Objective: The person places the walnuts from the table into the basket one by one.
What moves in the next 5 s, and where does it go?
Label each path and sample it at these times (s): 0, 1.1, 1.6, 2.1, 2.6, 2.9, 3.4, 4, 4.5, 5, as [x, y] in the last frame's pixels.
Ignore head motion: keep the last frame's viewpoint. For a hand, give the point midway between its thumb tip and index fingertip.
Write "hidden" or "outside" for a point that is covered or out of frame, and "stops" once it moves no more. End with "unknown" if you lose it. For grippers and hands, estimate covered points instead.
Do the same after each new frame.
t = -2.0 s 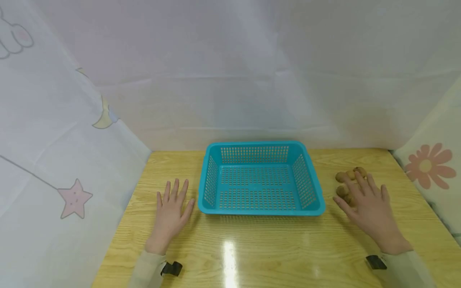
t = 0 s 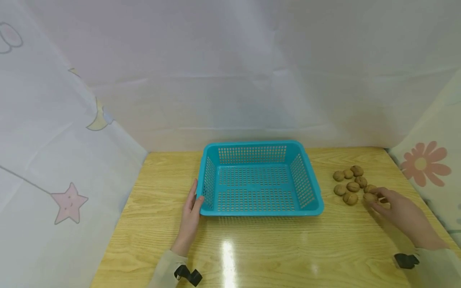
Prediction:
light brown walnut: [370, 198] [340, 173] [311, 161] [278, 159] [253, 161] [244, 165] [239, 172] stops
right hand: [374, 199] [346, 176] [315, 163] [282, 162] [255, 165] [245, 168] [240, 173] [247, 167] [265, 165] [292, 166]

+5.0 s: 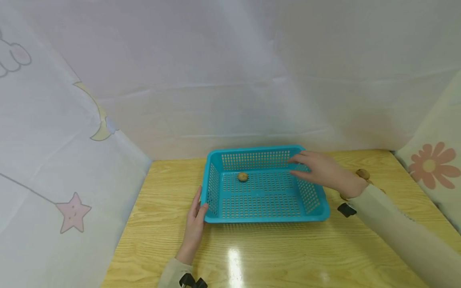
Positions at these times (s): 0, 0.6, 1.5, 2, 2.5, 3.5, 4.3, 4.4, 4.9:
light brown walnut: hidden hidden [377, 194] [380, 195] [377, 195] [347, 179] [308, 164] [301, 163] [279, 160]
right hand: [295, 170] [341, 180] [382, 193] [384, 195] [380, 194] [353, 181] [310, 166] [305, 166] [282, 162]

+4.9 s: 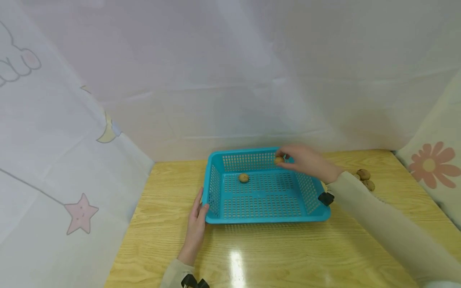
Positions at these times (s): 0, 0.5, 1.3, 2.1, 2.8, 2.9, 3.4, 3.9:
light brown walnut: [279, 161] [261, 169] [257, 178] stops
right hand: [282, 163] [262, 172] [258, 177] [291, 166] [346, 186] [352, 190] [363, 201] [362, 204]

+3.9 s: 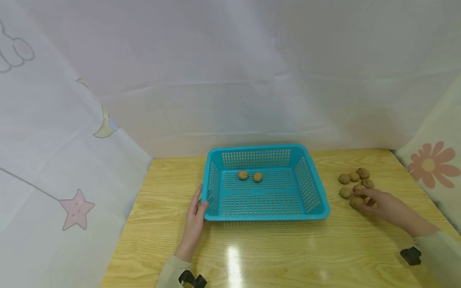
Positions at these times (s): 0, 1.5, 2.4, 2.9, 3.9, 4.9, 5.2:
round brown walnut: [357, 202] [329, 178] [275, 168] [260, 173] [252, 185] stops
right hand: [361, 203] [333, 180] [279, 170] [263, 175] [254, 186] [288, 167] [309, 168]

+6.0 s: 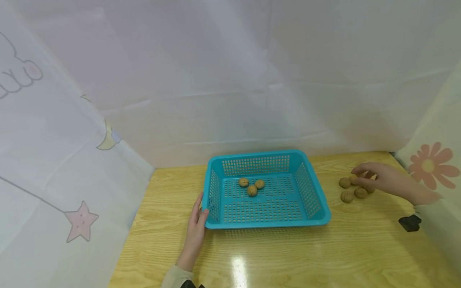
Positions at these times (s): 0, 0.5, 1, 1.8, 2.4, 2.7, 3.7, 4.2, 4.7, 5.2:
darker brown walnut: [363, 176] [363, 176] [362, 176] [364, 175] [355, 172] [348, 171] [306, 162] [282, 159] [263, 167] [260, 175]
right hand: [360, 179] [371, 176] [366, 174] [368, 174] [358, 174] [352, 173] [310, 163] [286, 161] [266, 169] [261, 175]

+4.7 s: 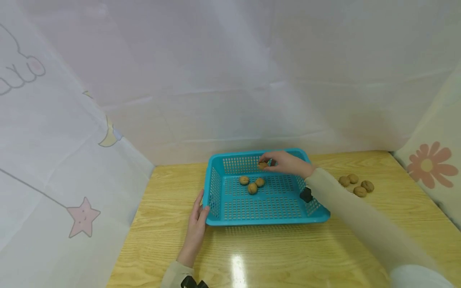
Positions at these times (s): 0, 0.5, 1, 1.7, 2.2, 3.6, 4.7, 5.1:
darker brown walnut: [263, 166] [260, 173] [259, 179] stops
right hand: [266, 168] [261, 173] [260, 179] [271, 171] [296, 167] [371, 182] [369, 186] [367, 182]

